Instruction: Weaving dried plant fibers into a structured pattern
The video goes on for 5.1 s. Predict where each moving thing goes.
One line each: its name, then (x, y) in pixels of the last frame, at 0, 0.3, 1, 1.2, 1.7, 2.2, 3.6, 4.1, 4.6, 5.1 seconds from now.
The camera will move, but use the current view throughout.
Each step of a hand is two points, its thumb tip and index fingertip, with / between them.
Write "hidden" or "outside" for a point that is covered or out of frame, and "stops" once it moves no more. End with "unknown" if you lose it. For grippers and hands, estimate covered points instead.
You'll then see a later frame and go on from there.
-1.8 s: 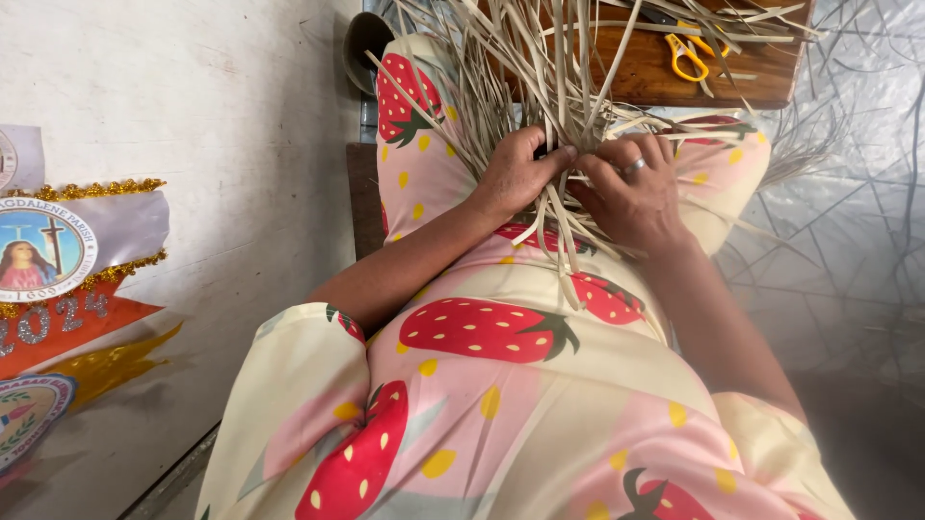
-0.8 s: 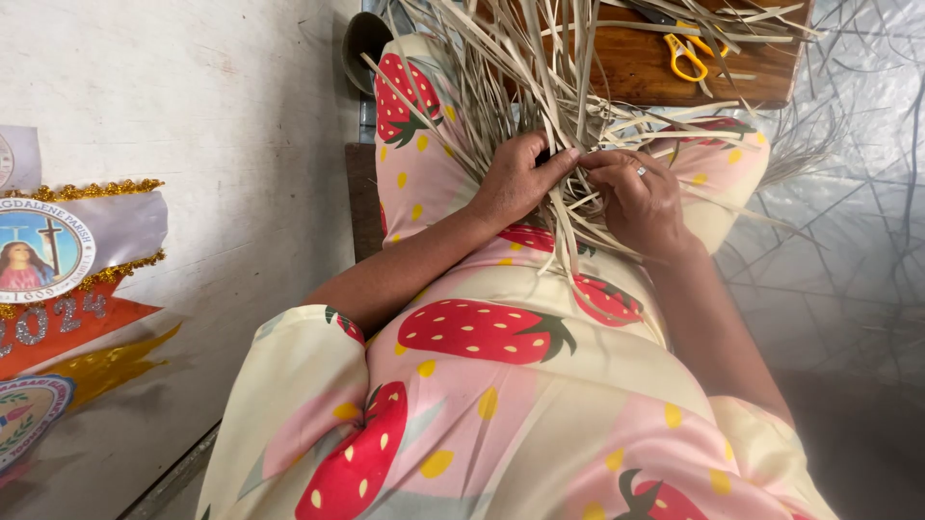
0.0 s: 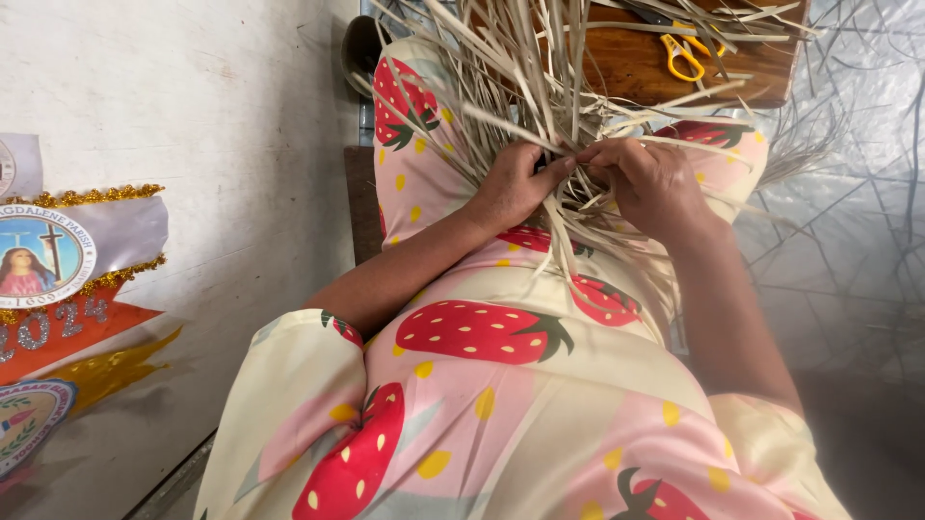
left hand: (580, 156)/(572, 160) (564, 158)/(561, 153) (570, 162)/(566, 156) (573, 163)/(571, 152) (577, 174)/(577, 145) (572, 174)/(568, 143) (572, 162)/(573, 155) (578, 148)/(528, 178) (580, 157)/(537, 183) (586, 185)/(545, 193)
right hand: (586, 163)/(597, 162) (584, 172)/(589, 180) (585, 162)/(584, 143) (589, 166)/(595, 149) (582, 170)/(588, 151) (584, 169)/(591, 151) (571, 163)/(599, 116) (585, 183)/(578, 189) (594, 185)/(593, 198) (664, 50)/(657, 60)

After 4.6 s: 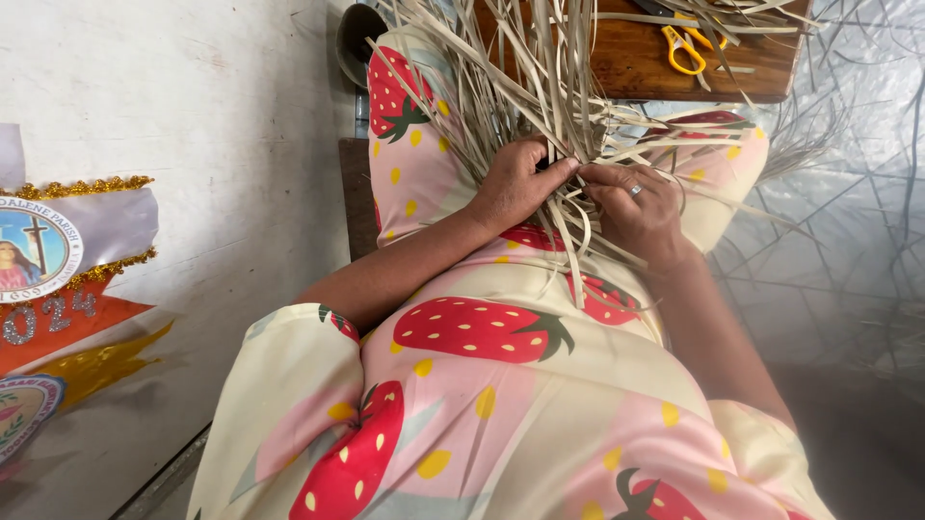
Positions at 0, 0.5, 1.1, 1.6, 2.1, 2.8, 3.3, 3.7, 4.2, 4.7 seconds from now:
left hand: (578, 154)/(535, 179) (585, 183)/(543, 190) (567, 149)/(562, 164) (567, 138)/(538, 167) (578, 139)/(554, 169) (571, 143)/(566, 165) (589, 160)/(590, 154) (582, 166)/(580, 156) (583, 172)/(582, 163) (584, 171)/(587, 165)
right hand: (592, 183)/(592, 195) (665, 45)/(658, 55) (592, 138)/(597, 133) (589, 156)/(592, 153) (613, 142)/(636, 122) (589, 175)/(599, 173) (594, 169)/(604, 169) (586, 171)/(593, 169) (591, 147)/(601, 144) (601, 136)/(621, 130)

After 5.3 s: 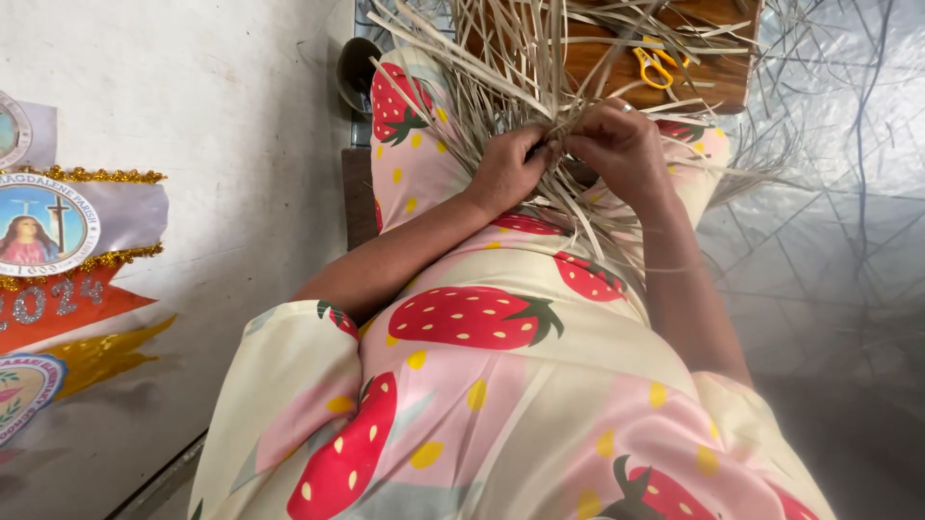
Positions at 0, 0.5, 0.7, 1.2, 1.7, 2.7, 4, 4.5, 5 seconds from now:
woven bundle of dried palm strips: (543, 116) (540, 110) (537, 110) (528, 110) (508, 110) (523, 118) (547, 133) stops
left hand: (559, 146)/(563, 137) (559, 148)/(544, 159) (557, 148)/(534, 162) (556, 138)/(560, 133) (537, 150)/(534, 153) (539, 140)/(525, 135) (553, 152)/(506, 143) (543, 139)/(536, 140) (550, 144)/(550, 143)
right hand: (565, 144)/(580, 143) (569, 121)/(568, 125) (558, 132)/(555, 127) (562, 140)/(558, 134) (524, 167)/(513, 163) (550, 146)/(539, 96) (564, 147)/(570, 125) (559, 138)/(568, 133) (566, 126)/(578, 129)

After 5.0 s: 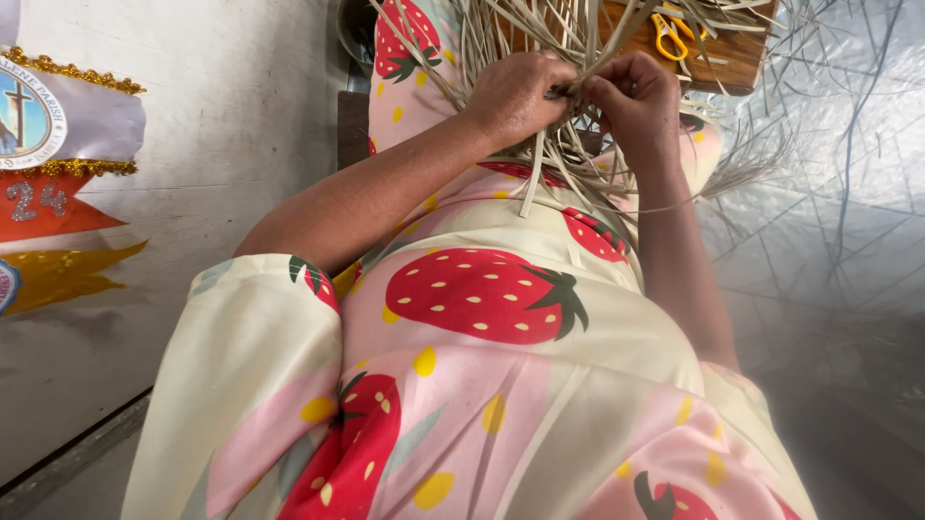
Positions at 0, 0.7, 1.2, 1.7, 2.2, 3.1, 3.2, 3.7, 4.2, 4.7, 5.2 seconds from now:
woven bundle of dried palm strips: (567, 87) (562, 88) (557, 88) (561, 92) (564, 95) (558, 92) (558, 91) (554, 92) (550, 89) stops
left hand: (567, 101)/(567, 99) (557, 90)/(558, 92) (576, 103)/(569, 105) (564, 115)/(562, 114) (559, 125)/(539, 120) (522, 100)/(536, 109) (524, 97)/(535, 100) (554, 118)/(544, 97) (548, 108)/(540, 101) (546, 105)/(529, 105) (535, 91)/(521, 67)
right hand: (585, 81)/(597, 84) (605, 99)/(589, 94) (576, 113)/(576, 97) (587, 97)/(587, 98) (590, 92)/(600, 97) (568, 107)/(580, 72) (577, 107)/(584, 64) (568, 103)/(581, 65) (560, 116)/(583, 42) (564, 114)/(577, 36) (553, 110)/(566, 34)

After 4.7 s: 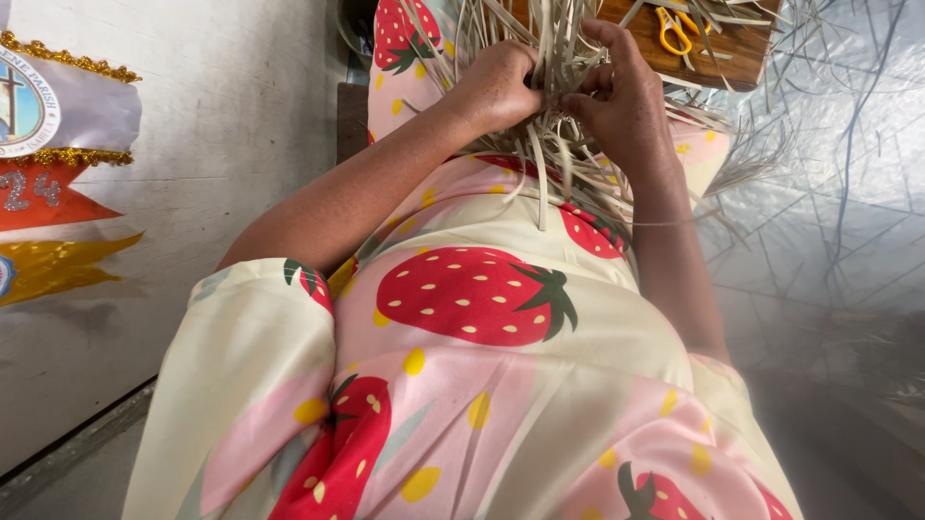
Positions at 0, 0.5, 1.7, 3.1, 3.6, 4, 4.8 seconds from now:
left hand: (549, 100)/(532, 99) (537, 85)/(524, 61) (525, 101)/(521, 99) (548, 104)/(533, 107) (549, 95)/(535, 101) (561, 95)/(551, 102) (560, 107)/(551, 105)
right hand: (567, 109)/(582, 29) (556, 104)/(570, 28) (549, 106)/(564, 51) (562, 110)/(578, 60) (615, 80)/(657, 28) (584, 91)/(585, 91) (577, 93)/(585, 88)

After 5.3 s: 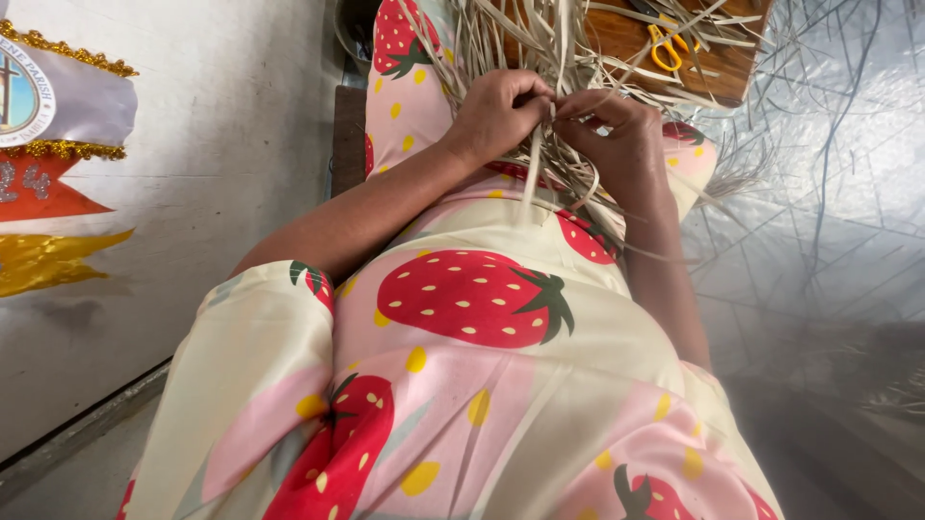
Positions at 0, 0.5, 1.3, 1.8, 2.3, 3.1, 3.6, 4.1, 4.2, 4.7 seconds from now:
left hand: (551, 100)/(558, 104) (559, 97)/(561, 97) (566, 113)/(570, 114) (565, 115)/(562, 109) (562, 96)/(552, 109) (562, 105)/(555, 109) (550, 95)/(536, 109) (547, 93)/(546, 98) (548, 91)/(552, 95) (560, 89)/(525, 98)
right hand: (557, 126)/(559, 118) (560, 116)/(563, 115) (591, 80)/(597, 83) (568, 104)/(564, 95) (572, 139)/(562, 131) (577, 91)/(569, 84) (581, 91)/(598, 81) (577, 113)/(556, 98) (559, 125)/(564, 94) (566, 120)/(569, 118)

